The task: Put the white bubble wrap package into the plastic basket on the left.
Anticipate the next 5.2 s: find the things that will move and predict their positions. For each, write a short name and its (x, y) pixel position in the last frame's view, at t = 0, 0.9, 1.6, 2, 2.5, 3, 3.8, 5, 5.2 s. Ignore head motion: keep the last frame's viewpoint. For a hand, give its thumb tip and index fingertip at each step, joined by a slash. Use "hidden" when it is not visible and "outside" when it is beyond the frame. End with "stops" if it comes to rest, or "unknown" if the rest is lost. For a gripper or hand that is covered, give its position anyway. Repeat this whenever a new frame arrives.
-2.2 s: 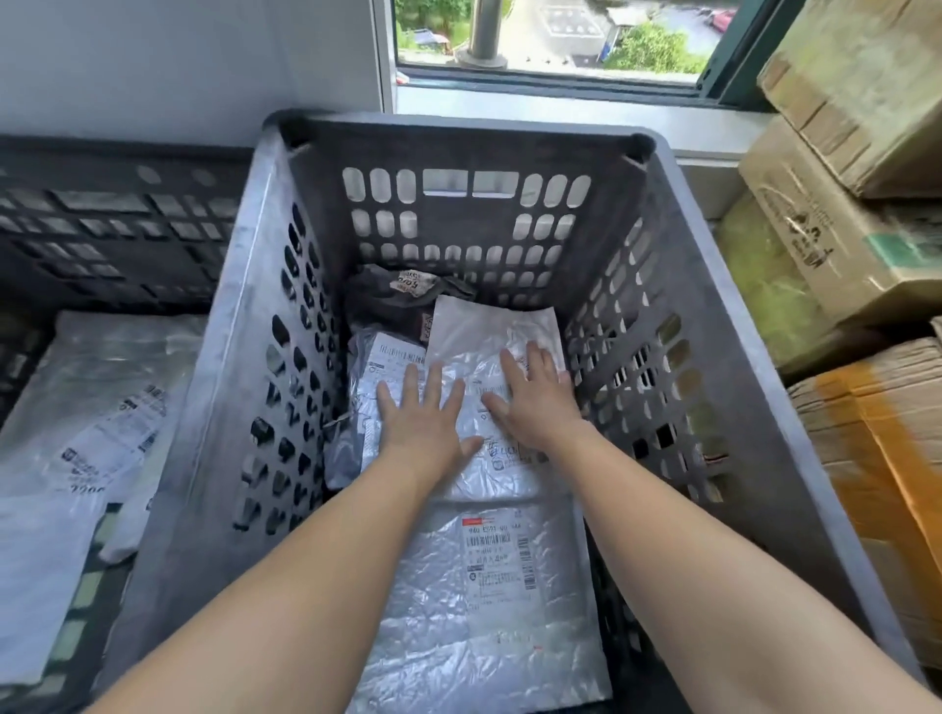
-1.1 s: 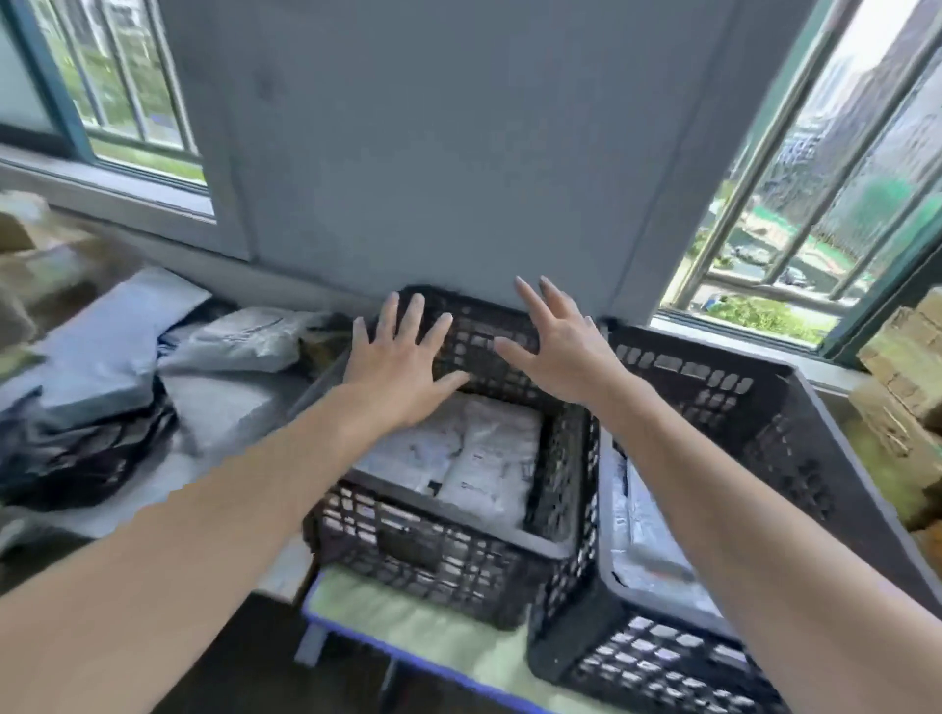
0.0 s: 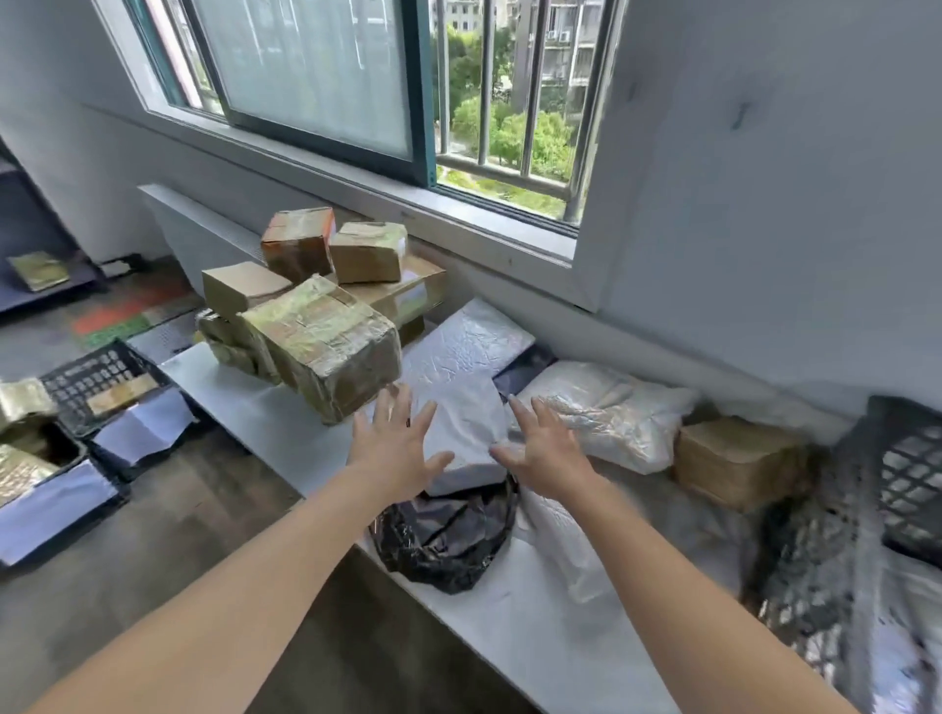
white bubble wrap package: (468, 346) (468, 346) (479, 294) (508, 264) (509, 296) (517, 305) (522, 318) (559, 314) (580, 317)
left hand: (451, 447)/(430, 393) (459, 407)/(453, 375) (474, 355)/(455, 314) (461, 294)/(478, 284) (470, 298)/(474, 291) (476, 304)/(476, 289) (481, 278)/(483, 270) (503, 277)/(505, 264) (518, 280)/(514, 264)
right hand: (490, 447)/(512, 394) (473, 366)/(500, 356) (492, 319)/(493, 317) (520, 266)/(519, 274) (539, 301)/(546, 305) (552, 306)/(556, 305) (592, 290)/(627, 270) (612, 312)/(696, 297) (635, 315)/(724, 297)

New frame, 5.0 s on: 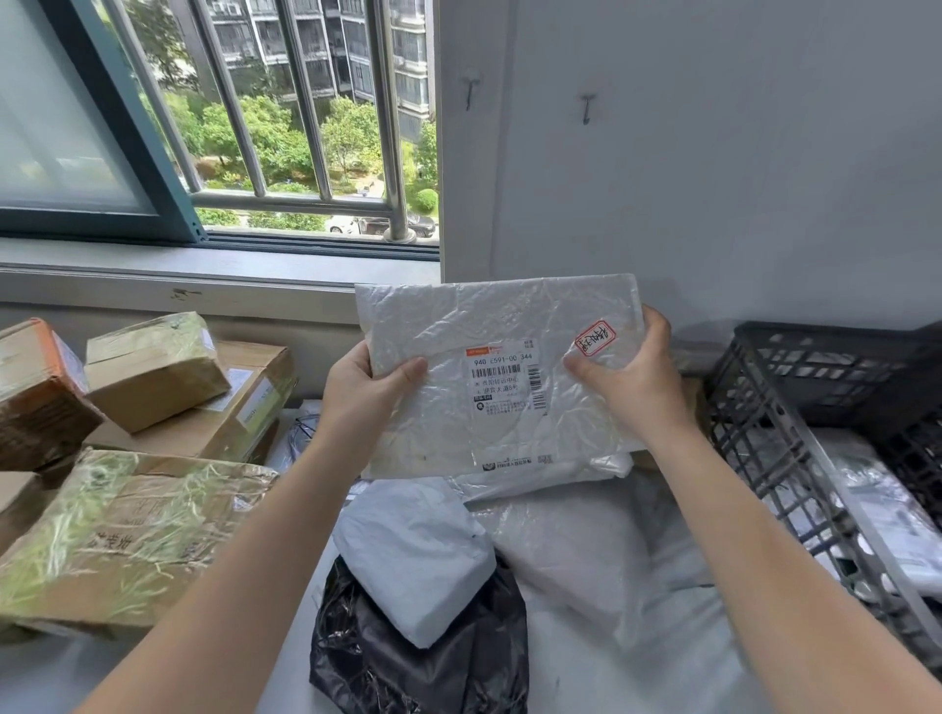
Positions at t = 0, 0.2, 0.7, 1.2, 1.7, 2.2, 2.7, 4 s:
white bubble wrap package: (500, 377) (544, 375) (811, 410) outside outside outside outside outside
left hand: (426, 365)/(416, 345) (452, 364)/(432, 343) (657, 367)/(603, 302) (931, 452)/(900, 391) outside (892, 544)/(826, 476) (887, 660)/(850, 596) (846, 637)/(807, 535)
right hand: (564, 358)/(627, 310) (593, 354)/(654, 303) (873, 364)/outside outside outside outside (912, 585)/(895, 545) (926, 638)/(863, 535)

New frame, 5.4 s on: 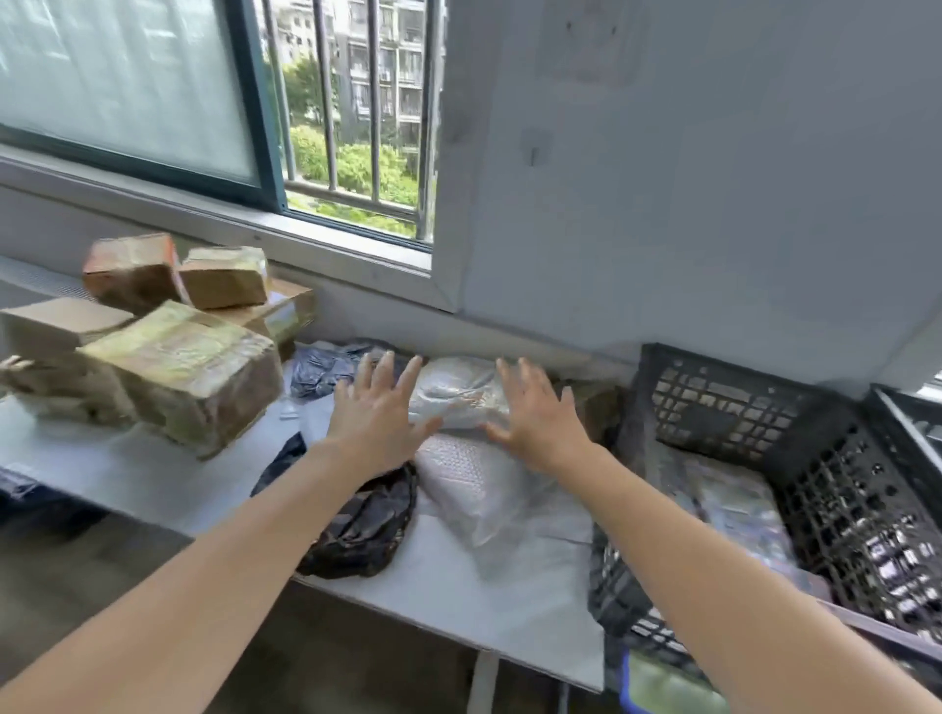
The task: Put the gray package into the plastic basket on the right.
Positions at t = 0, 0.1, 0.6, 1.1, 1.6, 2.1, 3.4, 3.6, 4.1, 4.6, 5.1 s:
gray package: (321, 418) (321, 418) (321, 418) (349, 436) (342, 398) (345, 341) (359, 297) (369, 289) (366, 270) (382, 245) (413, 248)
left hand: (440, 411)/(413, 351) (411, 423)/(386, 364) (353, 446)/(332, 396) (351, 484)/(343, 427) (325, 420)/(331, 387) (312, 293)/(310, 289) (296, 270)/(297, 279) (305, 266)/(304, 279) (300, 254)/(305, 270) (314, 246)/(321, 250) (346, 255)/(352, 249)
right hand: (477, 419)/(505, 357) (445, 432)/(475, 371) (377, 455)/(400, 400) (379, 473)/(385, 426) (351, 404)/(366, 387) (353, 323)/(358, 295) (389, 281)/(431, 268) (391, 279)/(421, 274) (388, 260)/(435, 233) (386, 243)/(456, 204) (428, 241)/(492, 209)

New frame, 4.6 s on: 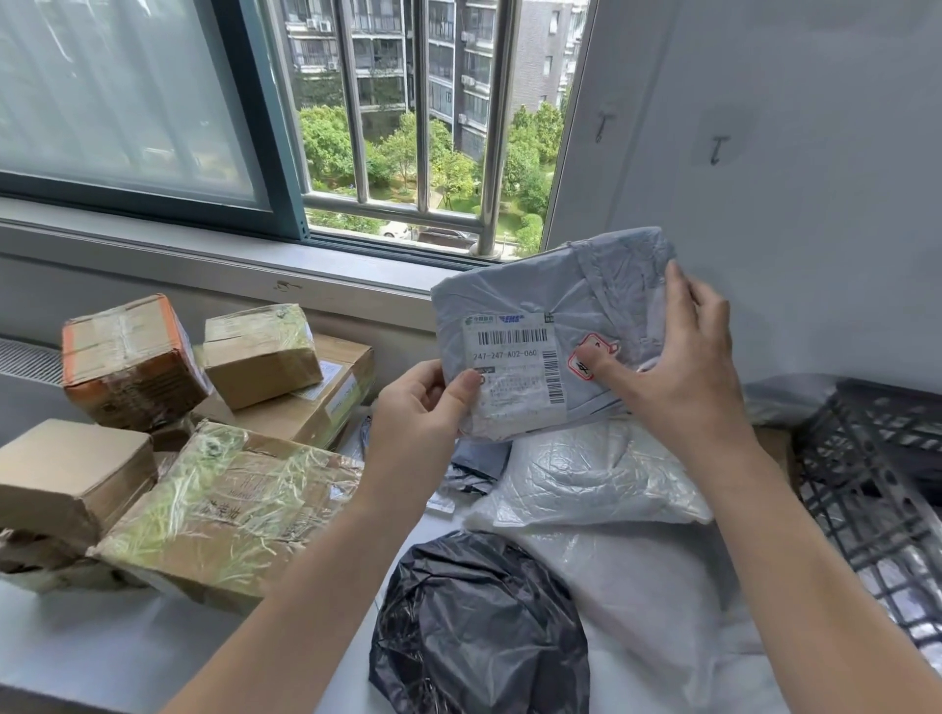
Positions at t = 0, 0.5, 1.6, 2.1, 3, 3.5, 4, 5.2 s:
gray package: (552, 334) (605, 332) outside outside outside outside outside outside
left hand: (473, 369)/(479, 371) (517, 371)/(526, 360) outside outside outside outside outside outside
right hand: (581, 344)/(677, 261) (641, 328)/(725, 260) outside outside outside outside outside outside

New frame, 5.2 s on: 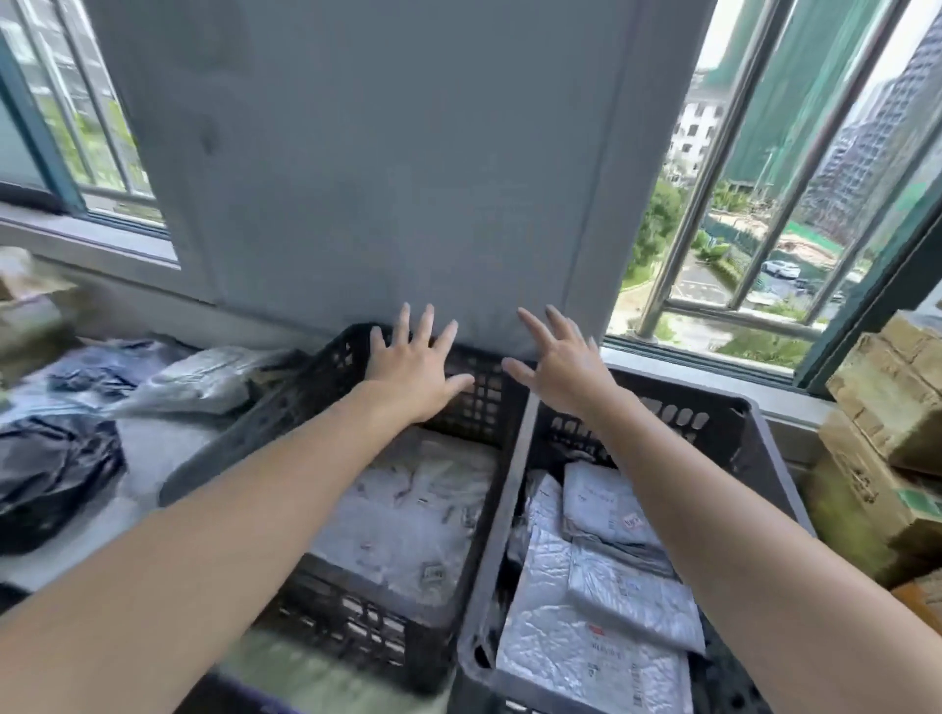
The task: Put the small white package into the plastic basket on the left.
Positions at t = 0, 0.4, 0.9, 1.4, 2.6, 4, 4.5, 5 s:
black plastic package: (53, 478) (53, 478) (53, 478) (53, 478) outside outside outside outside
left hand: (472, 370)/(452, 314) (62, 424)/(31, 354) outside outside outside outside outside outside
right hand: (504, 357)/(524, 306) (111, 421)/(139, 340) outside (30, 430)/(68, 384) (15, 436)/(28, 440) (29, 400)/(40, 388) (24, 460)/(21, 429) (12, 423)/(43, 424)

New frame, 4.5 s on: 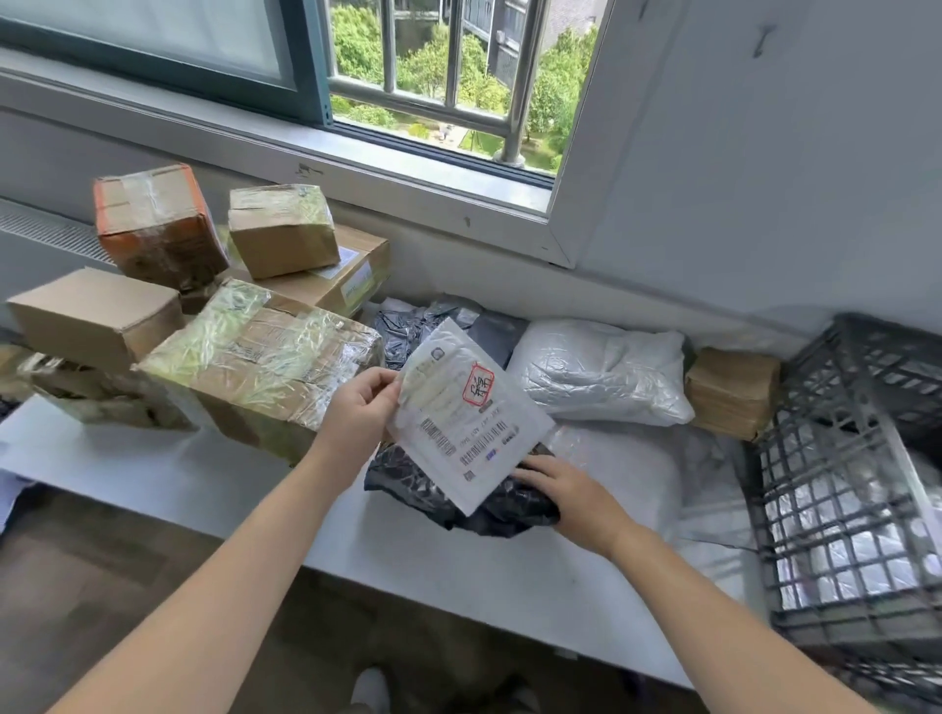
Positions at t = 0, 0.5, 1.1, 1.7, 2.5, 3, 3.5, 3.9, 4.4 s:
black plastic package: (464, 493) (474, 521) stops
small white package: (468, 415) (484, 427) (521, 430) (526, 422) (530, 384) (527, 421) (537, 323) (535, 326) (551, 329)
left hand: (399, 387)/(414, 394) (422, 410)/(435, 418) (479, 442)/(480, 435) (484, 438)/(486, 427) (487, 370)/(471, 334) (523, 369)/(523, 343) (493, 312)/(481, 327) (495, 327)/(486, 333) (511, 328)/(503, 340)
right hand: (529, 511)/(507, 471) (535, 476)/(528, 463) (567, 434)/(567, 426) (574, 418)/(575, 409) (576, 385)/(576, 387) (545, 385)/(542, 378) (596, 281)/(644, 241) (587, 287)/(587, 284) (606, 303)/(609, 317)

